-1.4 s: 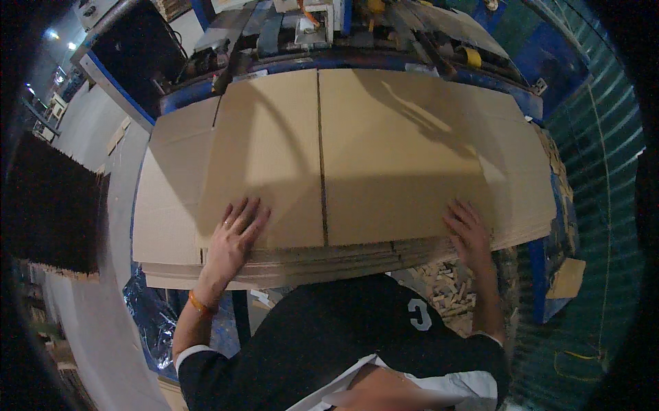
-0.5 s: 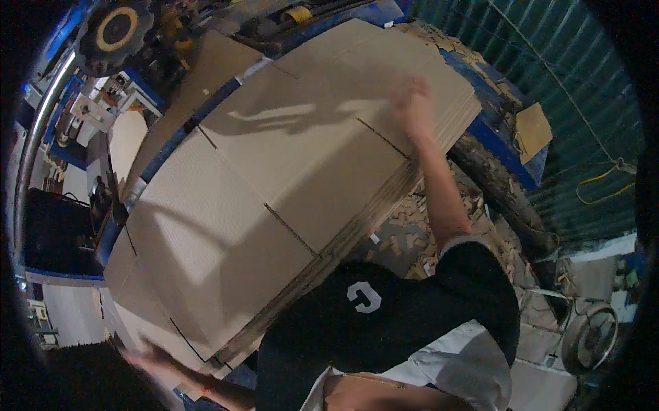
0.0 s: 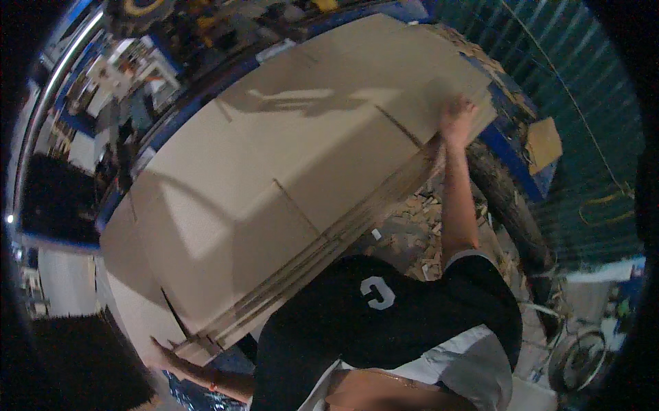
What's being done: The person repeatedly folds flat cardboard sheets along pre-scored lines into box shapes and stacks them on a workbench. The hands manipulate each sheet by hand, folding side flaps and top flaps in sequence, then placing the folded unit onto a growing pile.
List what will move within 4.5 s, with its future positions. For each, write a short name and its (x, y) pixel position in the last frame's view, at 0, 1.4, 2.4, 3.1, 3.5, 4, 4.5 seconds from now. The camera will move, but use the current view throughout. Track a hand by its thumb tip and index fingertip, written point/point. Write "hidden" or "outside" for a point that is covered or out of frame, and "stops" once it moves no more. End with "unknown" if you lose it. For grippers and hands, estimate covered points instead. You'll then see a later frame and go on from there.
brown cardboard box blank: (270, 170) (214, 126) hidden hidden hidden hidden hidden
brown cardboard box blank: hidden (264, 190) (249, 176) (250, 196) (252, 181) (231, 143) (202, 100)
left hand: (141, 334)/(136, 346) (177, 221)/(163, 195) (123, 346)/(112, 357) (164, 336)/(154, 328) (223, 296)/(219, 271) (209, 256)/(205, 227) (162, 196)/(145, 178)
right hand: (446, 103)/(461, 93) (304, 119)/(288, 97) (435, 115)/(452, 101) (434, 173)/(433, 157) (385, 192)/(362, 192) (342, 138)/(325, 118) (300, 100)/(293, 82)

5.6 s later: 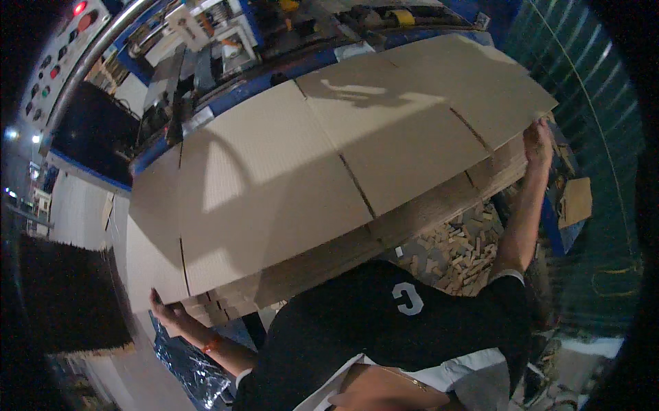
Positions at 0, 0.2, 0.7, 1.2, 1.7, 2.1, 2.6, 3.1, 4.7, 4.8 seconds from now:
brown cardboard box blank: (314, 159) (304, 164) (298, 170) (289, 140) (277, 84) (293, 31) hidden hidden hidden hidden
brown cardboard box blank: hidden hidden hidden (332, 158) (332, 158) (332, 158) (343, 146) (305, 175) (270, 37) (270, 37)
left hand: (154, 294)/(152, 286) (139, 287)/(139, 278) (248, 275)/(249, 246) (233, 237)/(238, 205) (215, 147)/(212, 126) (154, 243)/(136, 241) (141, 294)/(129, 299) (154, 299)/(150, 292) (156, 262)/(131, 268) (157, 268)/(133, 275)
right hand: (536, 121)/(537, 116) (537, 105)/(540, 95) (424, 222)/(408, 219) (394, 188)/(379, 157) (340, 112)/(333, 91) (466, 130)/(474, 120) (515, 138)/(523, 133) (531, 160)/(543, 145) (485, 140)/(508, 128) (491, 147)/(515, 137)

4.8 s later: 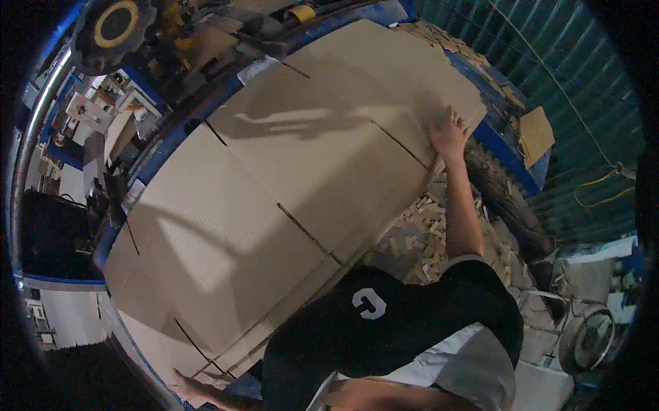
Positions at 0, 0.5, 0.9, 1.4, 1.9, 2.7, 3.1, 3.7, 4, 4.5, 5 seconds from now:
brown cardboard box blank: (270, 185) (254, 198) (250, 223) (236, 202) (248, 184) (222, 190) (196, 152) (147, 111) hidden hidden hidden
brown cardboard box blank: hidden hidden hidden (297, 277) (297, 277) (297, 277) (297, 277) (233, 224) (260, 208) (207, 236) (238, 226)
left hand: (157, 347)/(140, 361) (176, 377)/(167, 372) (195, 361)/(181, 355) (223, 324)/(218, 297) (153, 274)/(145, 265) (227, 306)/(191, 281) (179, 249)/(155, 227) (166, 358)/(154, 377) (172, 364)/(168, 384) (161, 380)/(156, 372) (223, 338)/(205, 319)
right hand: (428, 116)/(451, 98) (452, 85)/(454, 79) (381, 226)/(369, 219) (345, 213)/(327, 201) (336, 75)/(335, 76) (368, 177)/(340, 139) (304, 139)/(289, 110) (434, 118)/(449, 102) (432, 110)/(439, 93) (458, 66)/(459, 57) (386, 224)/(371, 225)

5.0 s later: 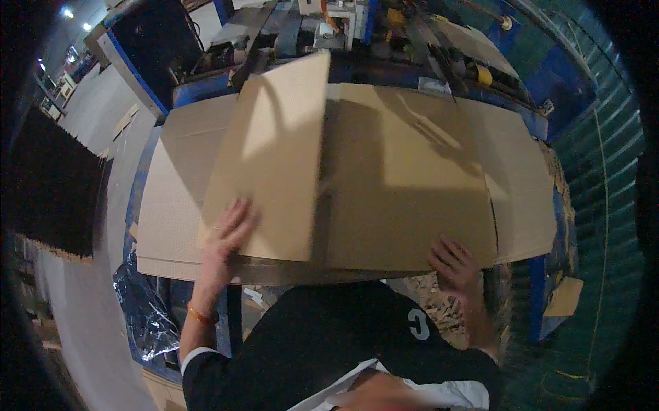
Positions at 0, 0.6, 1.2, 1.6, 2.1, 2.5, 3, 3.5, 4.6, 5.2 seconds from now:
brown cardboard box blank: (355, 175) (350, 117) (344, 38) hidden hidden hidden hidden hidden hidden hidden
brown cardboard box blank: hidden (351, 215) (351, 215) (344, 167) (356, 175) (367, 170) (365, 120) (383, 51) hidden hidden
brown cardboard box blank: hidden hidden hidden hidden hidden hidden (352, 211) (352, 211) (367, 186) (371, 184)
left hand: (244, 244)/(248, 216) (261, 171)/(270, 143) (167, 213)/(136, 211) (150, 231)/(131, 232) (151, 227)/(145, 217) (260, 235)/(277, 214) (259, 175)/(266, 142) (182, 166)/(157, 147) (147, 236)/(138, 220) (262, 246)/(282, 224)
right hand: (440, 267)/(433, 258) (423, 197)/(422, 166) (512, 218)/(524, 205) (516, 224)/(524, 223) (542, 238)/(555, 230) (456, 255)/(454, 246) (440, 189)/(436, 168) (489, 179)/(502, 165) (560, 234)/(567, 228) (435, 266)/(428, 250)

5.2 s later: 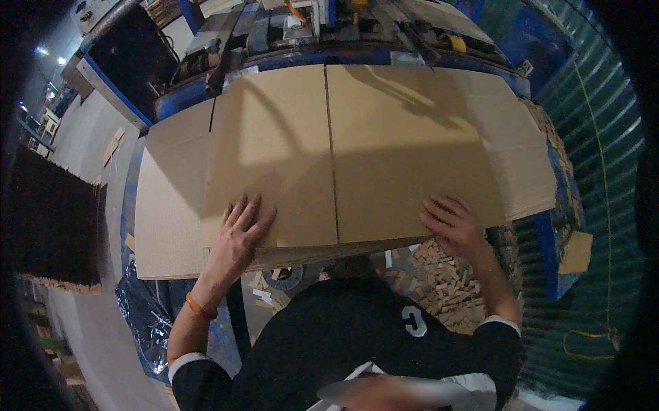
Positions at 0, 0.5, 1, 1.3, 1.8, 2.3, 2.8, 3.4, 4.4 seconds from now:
brown cardboard box blank: (352, 154) (314, 82) (291, 36) (291, 36) hidden hidden hidden hidden hidden
brown cardboard box blank: hidden (314, 167) (314, 167) (305, 159) (306, 142) (334, 160) (340, 142) (320, 99) (322, 67)
left hand: (256, 234)/(272, 209) (258, 139)/(254, 106) (182, 212)/(146, 226) (178, 229)/(151, 240) (113, 219)/(111, 217) (163, 237)/(158, 222) (260, 229)/(278, 201) (249, 172)/(250, 132) (187, 247)/(160, 263)
right hand: (434, 233)/(424, 217) (398, 133)/(390, 103) (520, 168)/(532, 155) (518, 189)/(527, 187) (545, 168)/(547, 163) (542, 205)/(551, 197) (440, 213)/(427, 205) (428, 163)/(422, 131) (386, 94)/(389, 71)

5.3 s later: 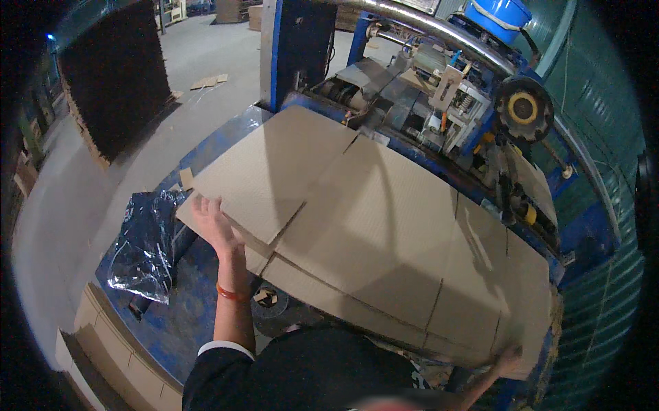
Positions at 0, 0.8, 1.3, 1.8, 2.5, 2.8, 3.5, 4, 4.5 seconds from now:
brown cardboard box blank: (391, 231) (407, 234) (435, 262) (443, 246) (448, 191) (461, 204) (478, 156) hidden hidden
left hand: (221, 196)/(201, 192) (236, 160)/(196, 139) (255, 223)/(261, 206) (312, 254)/(342, 244) (351, 179)/(367, 160) (302, 180)/(305, 152) (199, 188)/(183, 176) (172, 178)/(176, 171) (254, 225)/(259, 206)
right hand: (515, 346)/(520, 346) (533, 343)/(531, 350) (466, 365)/(473, 354) (436, 339)/(438, 323) (452, 255)/(461, 235) (461, 264)/(470, 249) (503, 336)/(509, 336) (528, 357)/(530, 358) (493, 362)/(499, 355)

